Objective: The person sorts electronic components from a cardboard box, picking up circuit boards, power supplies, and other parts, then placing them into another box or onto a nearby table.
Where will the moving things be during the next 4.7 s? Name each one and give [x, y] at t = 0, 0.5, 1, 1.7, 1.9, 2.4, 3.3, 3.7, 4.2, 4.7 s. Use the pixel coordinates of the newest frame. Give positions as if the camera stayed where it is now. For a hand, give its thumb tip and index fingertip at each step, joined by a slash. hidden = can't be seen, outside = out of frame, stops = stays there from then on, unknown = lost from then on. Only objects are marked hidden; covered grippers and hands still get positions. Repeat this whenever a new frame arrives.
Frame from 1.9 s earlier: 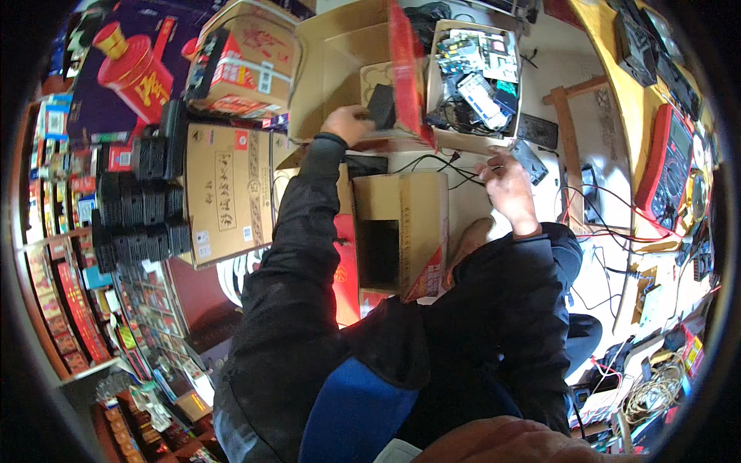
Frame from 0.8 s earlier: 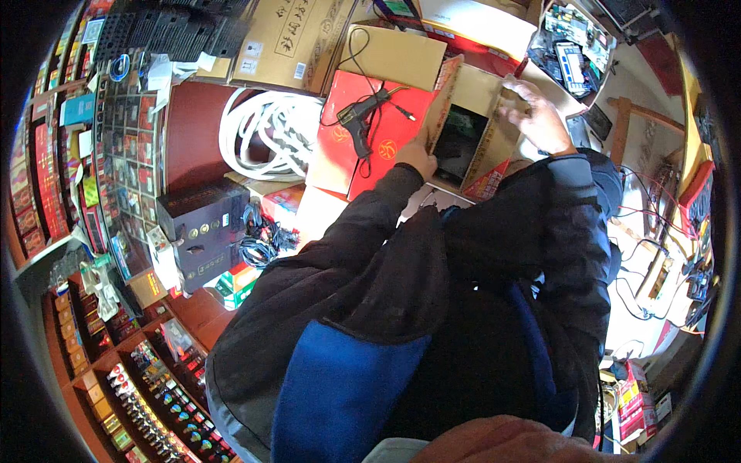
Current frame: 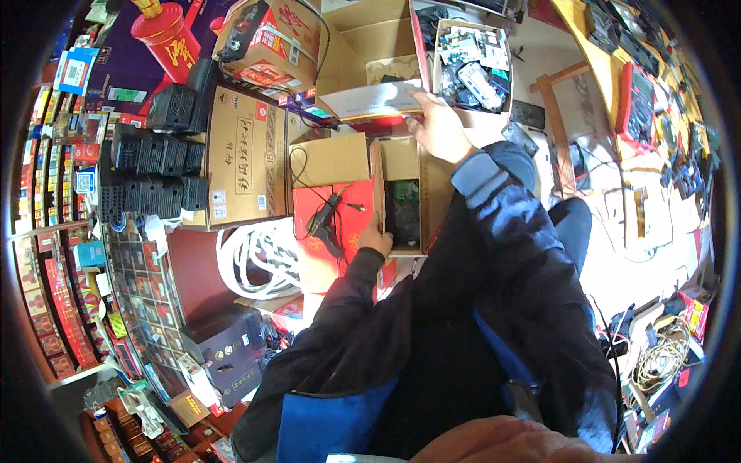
large open cardboard box with red side: [373, 64] [374, 69] [379, 87] [384, 87] [384, 84] [384, 88] [378, 78] [386, 81] [384, 92] [380, 93]
black charger with red label: [391, 79] [391, 79] [391, 79] [392, 113] [397, 112] [394, 110] [291, 168] [338, 225] hidden hidden
left hand: [388, 233]/[374, 210] [389, 243]/[374, 217] [390, 242]/[377, 220] [380, 93]/[376, 95] [396, 114]/[382, 105] [398, 123]/[379, 107] [261, 194]/[291, 147] [324, 227]/[327, 217] [330, 154]/[321, 140] [428, 129]/[429, 125]
right hand: [412, 120]/[412, 92] [414, 101]/[416, 104] [425, 124]/[428, 128] [429, 135]/[427, 134] [424, 134]/[422, 132] [422, 142]/[421, 141] [425, 126]/[424, 122] [421, 125]/[426, 121] [422, 131]/[425, 132] [424, 140]/[425, 137]

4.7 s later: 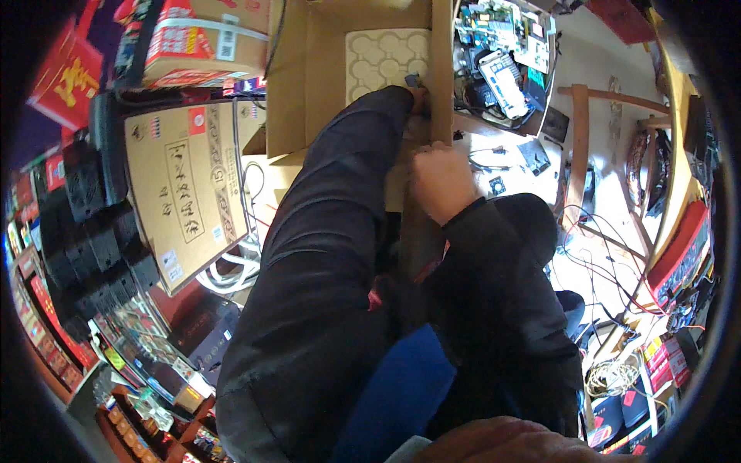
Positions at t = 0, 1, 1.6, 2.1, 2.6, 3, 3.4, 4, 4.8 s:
small black power adapter: [416, 88] [272, 227] [268, 234] [264, 240] stops
small green circuit board: [489, 21] [489, 21] [489, 21] [489, 21] [490, 19] [509, 7] [370, 47] [368, 37] [366, 41]
left hand: [422, 111]/[423, 102] [276, 233]/[275, 230] [350, 170]/[346, 135] [356, 181]/[370, 156] [360, 189]/[373, 156] [366, 185]/[374, 155] [374, 170]/[378, 152] [378, 177]/[377, 167] [371, 185]/[377, 155]
right hand: [419, 175]/[422, 169] [416, 163]/[417, 158] [536, 83]/[536, 74] [522, 61]/[523, 56] [499, 39]/[499, 23] [541, 19]/[541, 20] [390, 34]/[401, 35] [378, 42]/[388, 48] outside

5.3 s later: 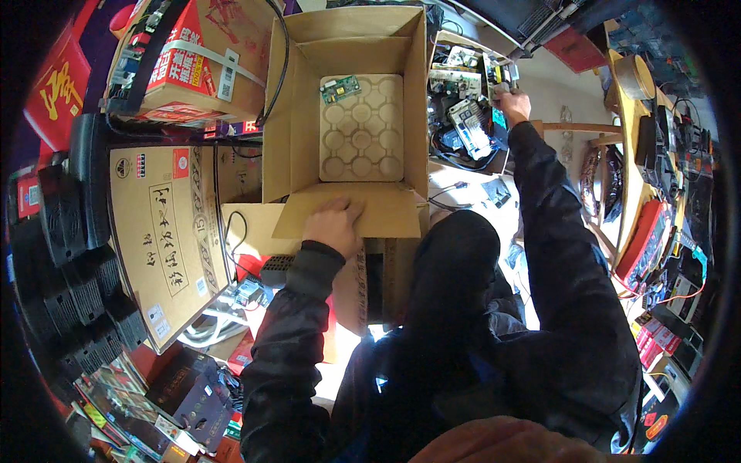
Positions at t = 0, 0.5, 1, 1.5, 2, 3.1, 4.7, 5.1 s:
large open cardboard box with red side: [350, 113] [353, 124] [356, 119] [362, 130] [354, 127] [350, 125] [351, 116] [352, 114]
white circuit board with red transformer: [500, 76] [458, 33] [343, 136] [348, 164] [347, 157] stops
white circuit board with black parts: [457, 83] [457, 83] [457, 83] [457, 83] [457, 83] [466, 32] [340, 170] [340, 170]
left hand: [352, 230]/[361, 202] [360, 224]/[363, 205] [365, 225]/[360, 218] [365, 233]/[370, 204] [356, 232]/[362, 207] stops
right hand: [495, 88]/[502, 97] [490, 64]/[478, 49] [349, 136]/[357, 129] [369, 179]/[357, 171] [313, 114]/[306, 102] [528, 23]/[517, 15] [491, 79]/[492, 77] [457, 83]/[474, 74]

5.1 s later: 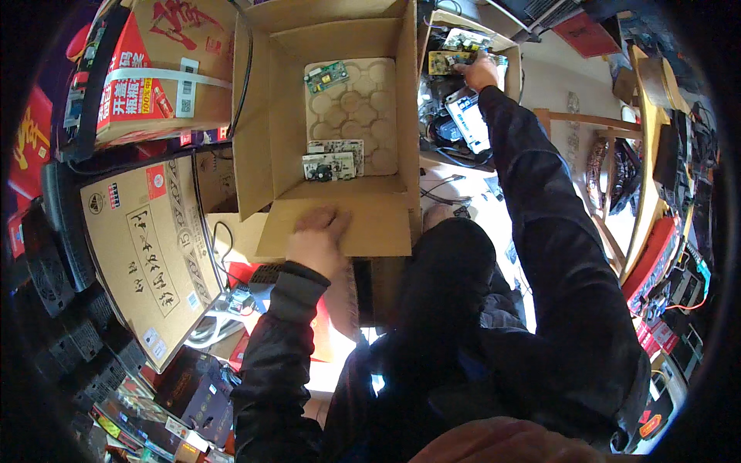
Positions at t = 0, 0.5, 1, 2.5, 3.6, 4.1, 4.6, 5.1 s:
large open cardboard box with red side: [336, 110] [322, 126] [312, 152] [331, 114] [308, 139] [328, 134] [336, 114] [335, 115]
yellow circuit board: [449, 63] [459, 51] [287, 102] [329, 122] hidden hidden hidden hidden
cream circuit board with yellow transformer: [467, 42] hidden hidden [461, 42] [324, 124] stops
narrow beige circuit board: [498, 72] [498, 72] [498, 72] [498, 72] [498, 72] [498, 72] [493, 72] [500, 45]
left hand: [336, 242]/[347, 211] [347, 244]/[351, 211] [354, 235]/[353, 216] [339, 244]/[349, 213] [358, 241]/[360, 211] [346, 239]/[353, 213] [336, 242]/[347, 212] [338, 243]/[349, 211]
right hand: [456, 67]/[474, 57] [472, 56]/[487, 53] [328, 71]/[346, 62] [462, 36]/[479, 39] [322, 115]/[340, 113] [286, 121]/[295, 113] [496, 66]/[499, 59] [506, 45]/[503, 39]

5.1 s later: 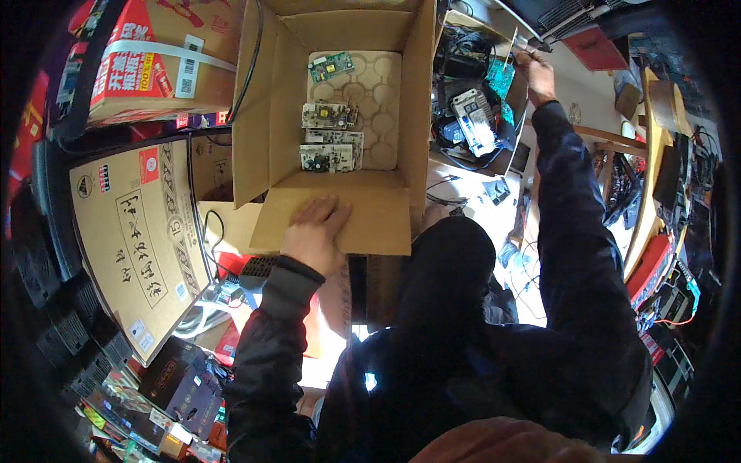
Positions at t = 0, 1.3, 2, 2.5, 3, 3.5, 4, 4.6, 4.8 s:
large open cardboard box with red side: [342, 106] [338, 108] [340, 100] [341, 109] [332, 111] outside outside [324, 126] [322, 115]
narrow beige circuit board: [511, 51] [321, 125] stops
large cream circuit board with green back: [499, 79] [499, 79] [498, 76] [504, 70] [566, 56] [388, 324] [344, 384] [466, 32] [325, 46]
left hand: [334, 238]/[348, 206] [336, 232]/[348, 203] [330, 238]/[343, 206] [330, 237]/[345, 206] [341, 226]/[346, 196] [441, 371]/[401, 307] [357, 440]/[394, 402] [326, 198]/[305, 160] [317, 189]/[310, 183]
right hand: [517, 51]/[514, 45] [364, 154]/[344, 139] [498, 80]/[500, 83] [513, 70]/[519, 72] [627, 91]/[620, 84] [447, 446]/[450, 433] [405, 446]/[410, 423] [482, 106]/[470, 62] [342, 54]/[363, 41]

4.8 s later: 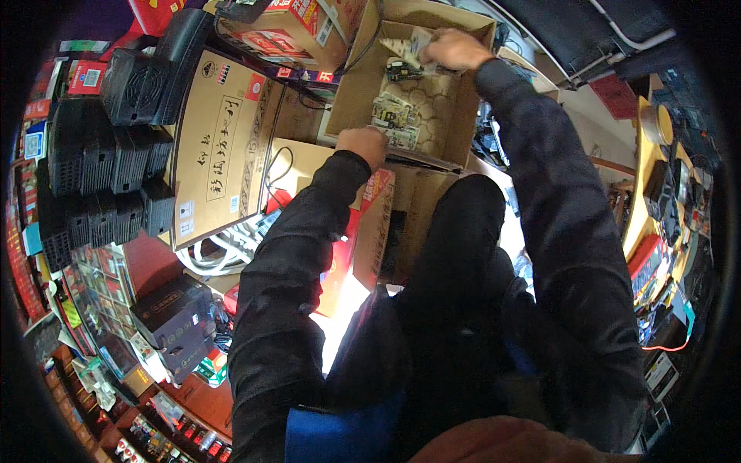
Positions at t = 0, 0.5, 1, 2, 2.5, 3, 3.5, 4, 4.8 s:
large open cardboard box with red side: [408, 90] [406, 86] [404, 86] [406, 85] [404, 86] [419, 88] [424, 85] [426, 87] [409, 94]
large cream circuit board with green back: [412, 50] [433, 98] [420, 92] [415, 97] [404, 90] [401, 88] stops
small dark circuit board with green back: [535, 135] [535, 135] [535, 135] [535, 135] [535, 135] [535, 135] [532, 139] [544, 136] [404, 97]
left hand: [382, 153]/[376, 148] [383, 161]/[384, 156] [389, 176]/[384, 160] [381, 167]/[386, 152] [381, 167]/[387, 153] [368, 172]/[378, 155] [365, 166]/[373, 152] [373, 157]/[375, 150] [380, 164]/[383, 156]
right hand: [427, 57]/[440, 53] [434, 105]/[442, 103] [436, 98]/[441, 91] [433, 96]/[430, 91] [421, 90]/[419, 84] [446, 67]/[431, 56] [514, 151]/[537, 146] [556, 151]/[553, 149] [409, 90]/[419, 94]

